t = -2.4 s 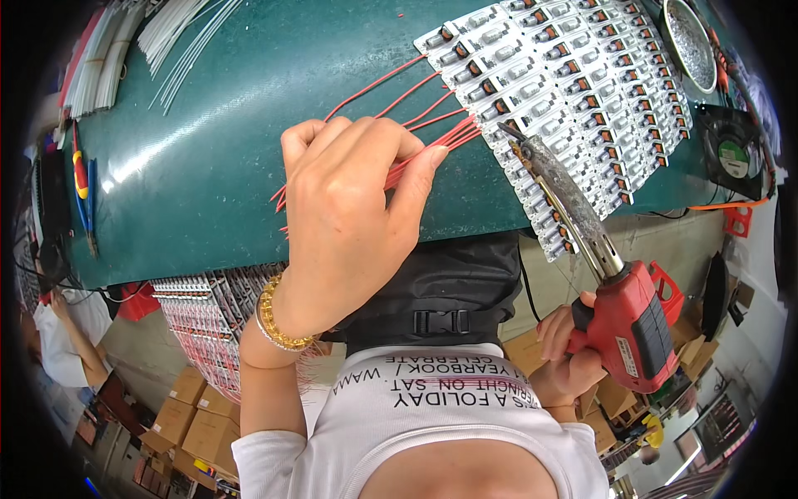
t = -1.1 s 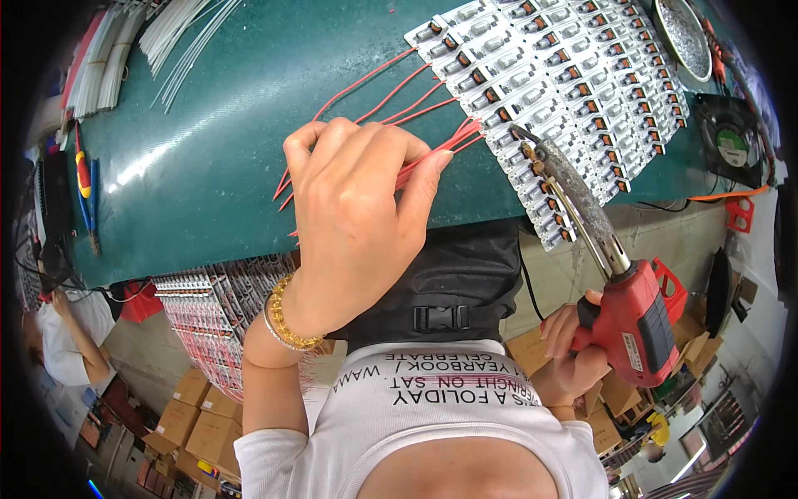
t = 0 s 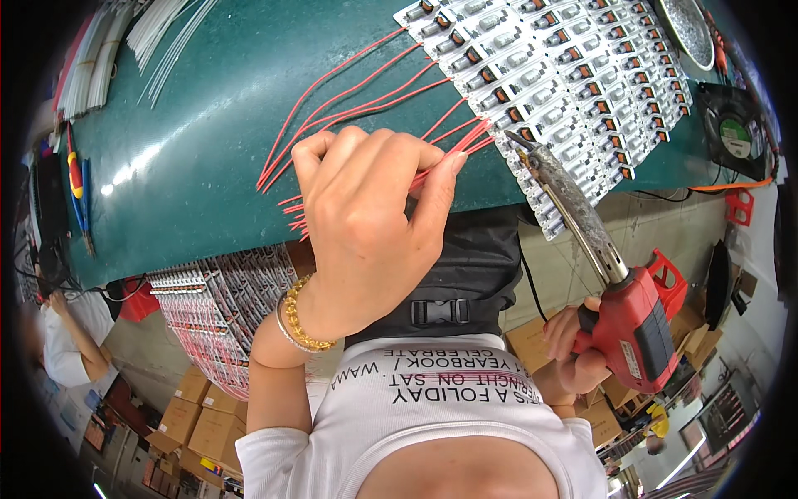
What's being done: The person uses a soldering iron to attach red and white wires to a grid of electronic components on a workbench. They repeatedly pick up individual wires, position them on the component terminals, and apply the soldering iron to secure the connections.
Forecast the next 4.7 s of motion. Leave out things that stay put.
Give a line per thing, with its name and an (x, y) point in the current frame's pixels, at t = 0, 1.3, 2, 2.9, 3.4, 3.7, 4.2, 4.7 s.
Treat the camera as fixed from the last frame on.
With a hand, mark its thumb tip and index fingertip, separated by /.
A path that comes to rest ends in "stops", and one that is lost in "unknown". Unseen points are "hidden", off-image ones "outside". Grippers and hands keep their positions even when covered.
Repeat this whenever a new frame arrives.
red soldering gun: (623, 297) (655, 326) (617, 308) (616, 320) (617, 323) (610, 320) (640, 341) (619, 325)
bunch of red wires: (418, 177) (435, 148) (450, 212) (455, 223) (457, 223) (455, 222) (454, 219) (465, 237)
left hand: (443, 160)/(429, 169) (437, 159)/(425, 168) (471, 194)/(461, 208) (477, 208)/(465, 215) (479, 208)/(467, 215) (479, 207)/(466, 214) (477, 205)/(465, 213) (483, 222)/(479, 230)
right hand: (595, 373)/(590, 287) (612, 390)/(614, 295) (596, 379)/(585, 305) (588, 387)/(585, 318) (592, 390)/(588, 315) (583, 383)/(585, 318) (601, 403)/(613, 320) (594, 393)/(591, 318)

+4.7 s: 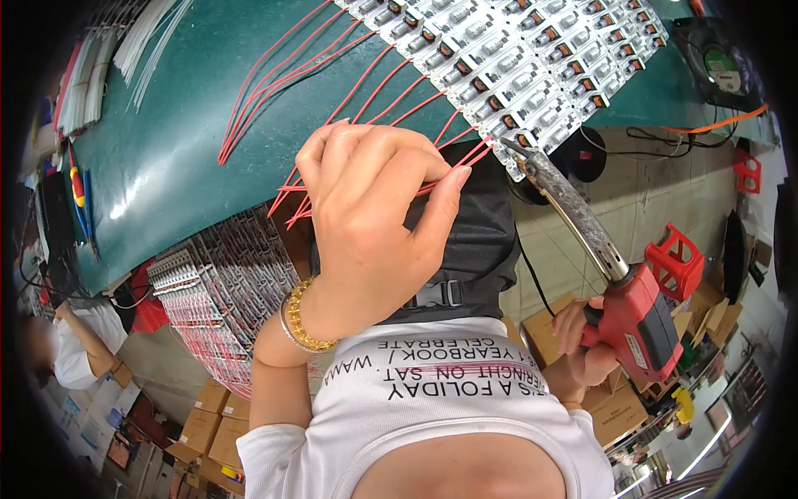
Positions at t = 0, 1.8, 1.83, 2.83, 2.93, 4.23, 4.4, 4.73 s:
red soldering gun: (626, 287) (635, 304) (636, 305) (634, 313) (637, 315) hidden hidden (749, 182)
bunch of red wires: (424, 190) (440, 183) (441, 177) (454, 213) (449, 210) (349, 147) stops
bunch of white wires: hidden hidden hidden hidden hidden (184, 2) (186, 8) (178, 25)
left hand: (443, 173)/(436, 179) (460, 179)/(453, 181) (456, 176)/(449, 177) (482, 195)/(473, 207) unknown
right hand: (603, 369)/(594, 283) (609, 376)/(604, 289) (611, 376)/(605, 289) (604, 381)/(596, 309) (609, 382)/(603, 306) unknown

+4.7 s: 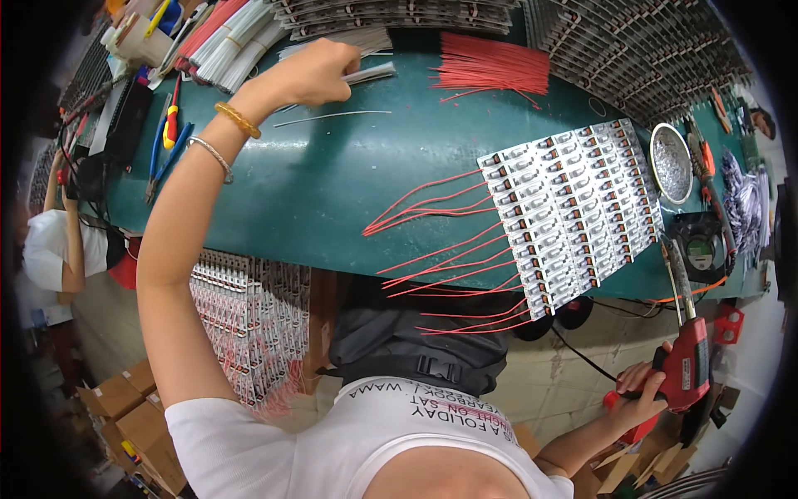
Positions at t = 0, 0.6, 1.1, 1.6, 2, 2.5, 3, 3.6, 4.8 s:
red soldering gun: (690, 334) (667, 323) (643, 314) (591, 259) (597, 262) (608, 273) (586, 279) (604, 289) (599, 302)
bunch of white wires: (349, 77) (343, 55) (398, 137) (419, 178) (417, 179) (426, 186) (424, 193) (431, 190) (438, 201)
left hand: (339, 83)/(344, 72) (344, 42)/(343, 37) (436, 127)/(423, 128) (462, 166)/(448, 165) (461, 165)/(447, 165) (467, 175)/(462, 171) (466, 181)/(456, 178) (466, 184)/(462, 178) (471, 199)/(471, 192)
right hand: (663, 376)/(669, 343) (643, 367)/(640, 328) (621, 372)/(606, 314) (589, 323)/(568, 287) (576, 324)/(571, 292) (589, 339)/(579, 291) (575, 344)/(567, 303) (586, 353)/(574, 303) (573, 361)/(572, 314)

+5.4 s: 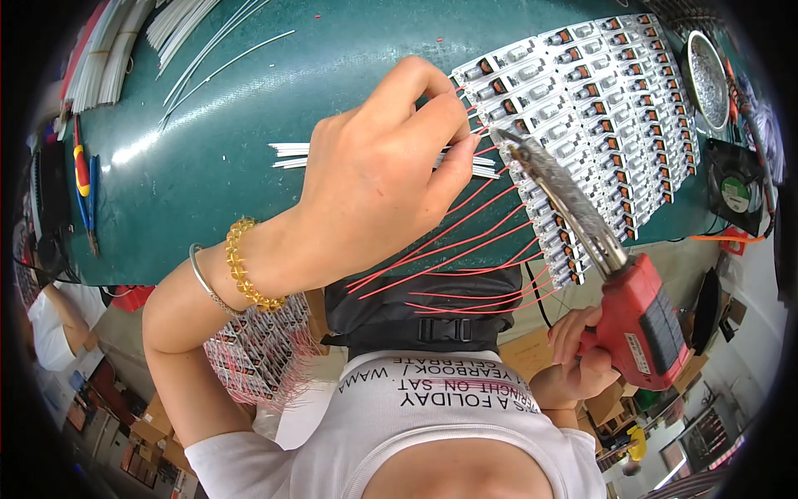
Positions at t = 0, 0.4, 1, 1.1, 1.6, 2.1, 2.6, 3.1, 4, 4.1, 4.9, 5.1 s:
red soldering gun: (627, 279) (637, 282) (640, 282) (640, 282) (652, 285) (628, 291) (630, 306) (626, 306) (619, 303) (617, 305) (631, 321) (626, 318)
bunch of white wires: (389, 158) (387, 159) (387, 155) (365, 152) (286, 217) (412, 189) (412, 190) (408, 190) (421, 202) (422, 203) (430, 216) (432, 217)
left hand: (450, 142)/(446, 137) (450, 141)/(445, 136) (426, 141)/(414, 133) (410, 144)/(395, 137) (309, 186)/(294, 186) (463, 165)/(458, 160) (464, 163)/(459, 159) (465, 163)/(456, 159) (473, 179)/(469, 179) (473, 179)/(469, 179) (487, 197)/(483, 196) (487, 200)/(482, 201)
right hand: (602, 358)/(596, 295) (609, 370)/(600, 279) (615, 368)/(600, 283) (615, 367)/(602, 283) (624, 371)/(603, 282) (612, 377)/(594, 295) (605, 381)/(592, 297) (598, 379)/(596, 301) (598, 383)/(592, 308) (594, 381)/(590, 309) (603, 396)/(599, 308) (600, 395)/(596, 308)

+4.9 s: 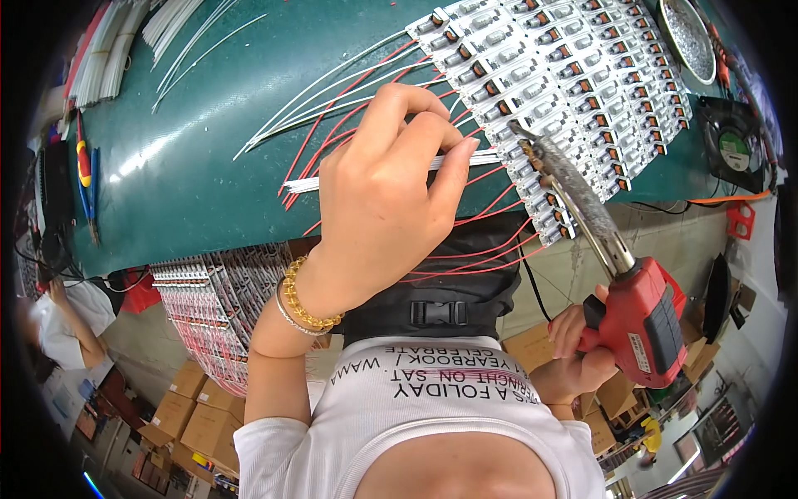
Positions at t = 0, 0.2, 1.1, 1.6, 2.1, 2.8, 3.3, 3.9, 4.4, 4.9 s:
red soldering gun: (632, 283) (626, 280) (616, 280) (631, 286) (625, 298) (621, 297) (634, 298) (620, 302) (627, 306) (631, 320)
bunch of white wires: (399, 170) (401, 170) (406, 173) (403, 173) (416, 185) (413, 187) (421, 193) (423, 198) (422, 200) (433, 213)
left hand: (456, 148)/(451, 146) (458, 152)/(451, 152) (454, 147)/(444, 151) (455, 143)/(446, 145) (462, 162)/(458, 162) (464, 166)/(457, 167) (472, 181)/(474, 177) (474, 178)/(468, 179) (474, 179)/(469, 180) (482, 197)/(484, 193)
right hand: (606, 368)/(596, 274) (603, 368)/(593, 274) (594, 364)/(586, 284) (604, 366)/(597, 279) (602, 375)/(596, 289) (595, 372)/(589, 301) (603, 377)/(600, 291) (600, 378)/(593, 311) (602, 382)/(599, 298) (609, 392)/(599, 312)

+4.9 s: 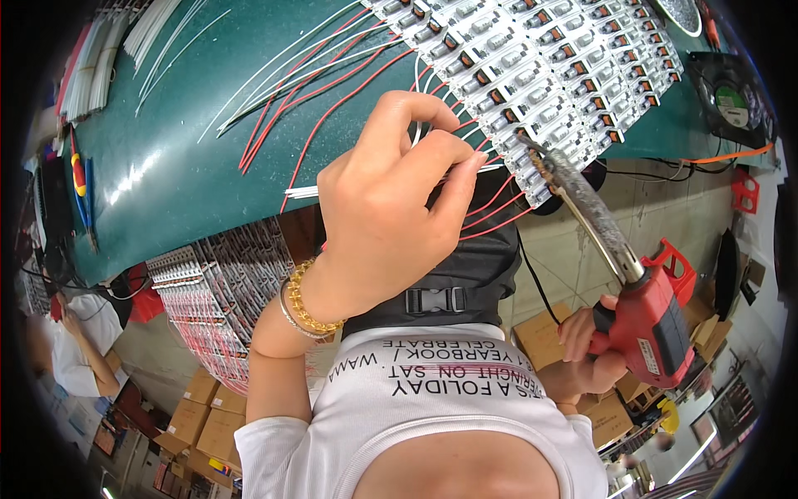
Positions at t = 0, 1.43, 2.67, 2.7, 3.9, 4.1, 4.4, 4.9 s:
red soldering gun: (641, 292) (638, 294) (644, 314) (643, 313) (662, 279) (664, 259) (669, 271) (637, 324)
bunch of white wires: (401, 177) (412, 176) (427, 207) (428, 208) (407, 149) stops
single white wire: (178, 52) (178, 52) (178, 52) (178, 52) (178, 52) (178, 52) (209, 21) (505, 217)
left hand: (459, 161)/(460, 155) (457, 168)/(457, 161) (477, 192)/(469, 189) (479, 194)/(472, 192) (334, 218)/(305, 215) (215, 39)/(208, 29) (195, 20)/(191, 18) (487, 214)/(495, 211)
right hand: (621, 373)/(606, 285) (605, 374)/(604, 284) (615, 386)/(609, 300) (614, 386)/(607, 301) (638, 352)/(625, 269) (644, 336)/(629, 259) (643, 347)/(629, 271) (615, 389)/(610, 312)

